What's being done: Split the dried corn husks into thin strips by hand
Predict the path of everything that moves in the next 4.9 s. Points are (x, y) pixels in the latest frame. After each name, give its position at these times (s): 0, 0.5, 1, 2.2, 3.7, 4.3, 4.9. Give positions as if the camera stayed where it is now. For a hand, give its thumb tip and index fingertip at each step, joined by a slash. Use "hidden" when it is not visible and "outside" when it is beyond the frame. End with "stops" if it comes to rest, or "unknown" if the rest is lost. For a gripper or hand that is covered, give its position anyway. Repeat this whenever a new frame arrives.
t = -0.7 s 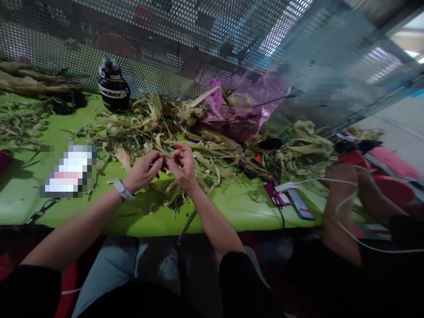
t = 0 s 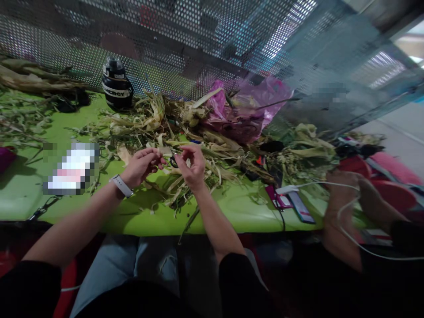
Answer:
left hand: (162, 155)/(159, 156) (166, 157)/(164, 160) (167, 158)/(167, 158) (170, 161)/(169, 162) (170, 162)/(169, 160) (169, 165)/(169, 163) (164, 155)/(163, 155)
right hand: (176, 157)/(179, 148) (170, 158)/(169, 157) (172, 156)/(174, 153) (173, 157)/(177, 149) (170, 155)/(170, 154) (168, 159)/(171, 161) (176, 164)/(178, 162)

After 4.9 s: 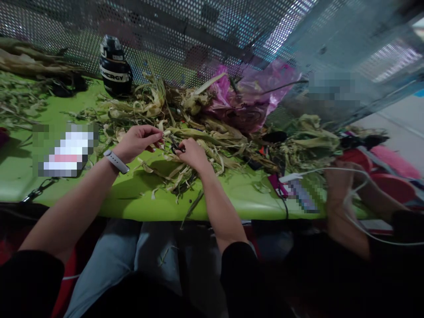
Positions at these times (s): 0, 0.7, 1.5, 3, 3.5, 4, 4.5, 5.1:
small pale corn husk piece: (162, 137) (161, 126) (153, 122) (153, 125) (151, 119) (147, 114) (145, 109) (168, 140)
left hand: (165, 136)/(164, 138) (160, 130)/(157, 130) (154, 122)/(152, 125) (157, 127)/(157, 127) (151, 121)/(149, 122) (145, 119)/(144, 117) (144, 111)/(143, 110) (169, 144)/(169, 144)
right hand: (177, 150)/(179, 149) (175, 152)/(178, 151) (180, 145)/(182, 144) (168, 149)/(176, 149) (172, 141)/(180, 145) (171, 148)/(176, 151) (175, 153)/(179, 154) (170, 145)/(168, 143)

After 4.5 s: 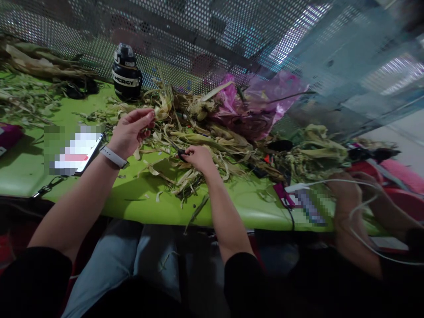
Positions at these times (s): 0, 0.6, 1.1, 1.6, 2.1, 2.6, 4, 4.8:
small pale corn husk piece: (155, 112) (176, 144) (176, 141) hidden hidden hidden hidden hidden
bunch of corn husk strips: (156, 172) (156, 172) (156, 172) (163, 158) (172, 140) (172, 140) (173, 144) (170, 145)
left hand: (154, 114)/(153, 113) (176, 147)/(177, 147) (171, 140)/(172, 138) unknown
right hand: (181, 156)/(184, 157) (177, 148)/(175, 146) (178, 144)/(178, 147) (183, 142)/(181, 145) (187, 141)/(185, 143) (181, 143)/(180, 147) (180, 143)/(180, 146) (180, 145)/(179, 149)

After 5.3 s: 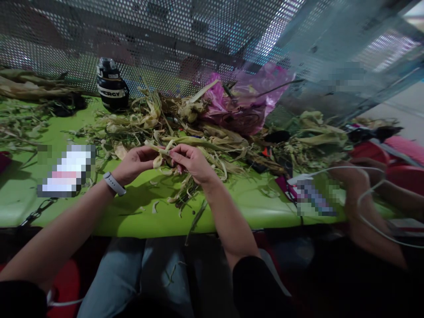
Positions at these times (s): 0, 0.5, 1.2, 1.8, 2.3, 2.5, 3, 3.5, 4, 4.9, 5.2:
bunch of corn husk strips: (162, 154) (163, 156) (162, 156) (164, 156) (166, 153) (165, 152) (161, 157) (159, 161) (170, 150) (163, 153) (162, 150)
left hand: (163, 163)/(165, 154) (162, 166)/(165, 157) (163, 162)/(163, 151) (165, 165)/(165, 155) (166, 158)/(163, 158) (164, 155)/(160, 160) (167, 161)/(162, 166) (164, 161)/(156, 169) (167, 161)/(166, 168) (165, 155)/(165, 164) (164, 152)/(165, 163)
right hand: (167, 153)/(170, 158) (169, 153)/(172, 158) (165, 157)/(169, 161) (167, 156)/(171, 160) (162, 157)/(168, 161) (161, 157)/(165, 160) (163, 156)/(169, 167) (160, 168)/(167, 171) (169, 146)/(172, 154) (158, 155)/(162, 153) (166, 154)/(163, 150)

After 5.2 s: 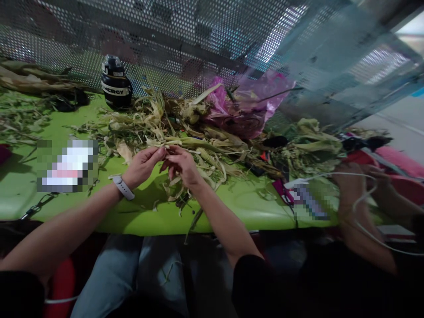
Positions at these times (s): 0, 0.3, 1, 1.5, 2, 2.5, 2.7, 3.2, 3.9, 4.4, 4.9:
bunch of corn husk strips: (165, 148) (173, 150) (168, 145) (168, 145) (167, 146) (166, 146) (165, 147) (165, 146) (167, 149) (169, 148) (137, 114)
left hand: (168, 151)/(167, 161) (175, 161)/(173, 171) (172, 156)/(167, 165) (171, 154)/(172, 162) (168, 154)/(166, 163) (167, 156)/(165, 163) (167, 157)/(164, 165) (168, 155)/(165, 164) (170, 160)/(161, 171) (171, 160)/(163, 170) (142, 126)/(145, 132)
right hand: (169, 153)/(166, 149) (176, 146)/(172, 147) (168, 152)/(169, 148) (172, 147)/(171, 147) (166, 153)/(168, 146) (168, 154)/(168, 146) (168, 155)/(169, 150) (167, 153)/(171, 154) (168, 155)/(171, 158) (169, 154)/(172, 157) (188, 138)/(187, 143)

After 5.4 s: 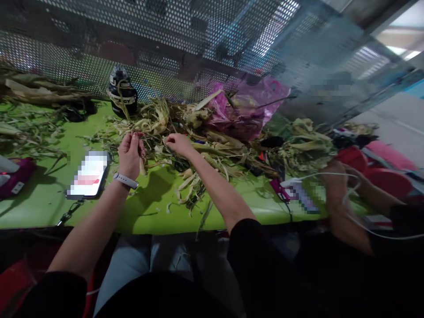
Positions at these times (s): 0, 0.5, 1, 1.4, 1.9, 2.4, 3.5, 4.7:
bunch of corn husk strips: (131, 124) (131, 125) (156, 143) (161, 149) (166, 151) (169, 151) (174, 153) (171, 158)
thin husk strand: hidden (171, 140) (166, 149) (166, 152) (174, 156) (175, 152) hidden hidden
left hand: (139, 132)/(143, 137) (139, 131)/(142, 135) (158, 142)/(159, 147) (165, 150)/(165, 155) (164, 156)/(167, 157) (167, 160)/(169, 161) (171, 162)/(173, 167) (171, 174)/(169, 180)
right hand: (167, 145)/(166, 145) (170, 140)/(174, 141) (165, 151)/(170, 151) (168, 155)/(170, 151) (177, 158)/(179, 158) (176, 147)/(184, 149) (167, 156)/(174, 160) (171, 161)/(173, 164)

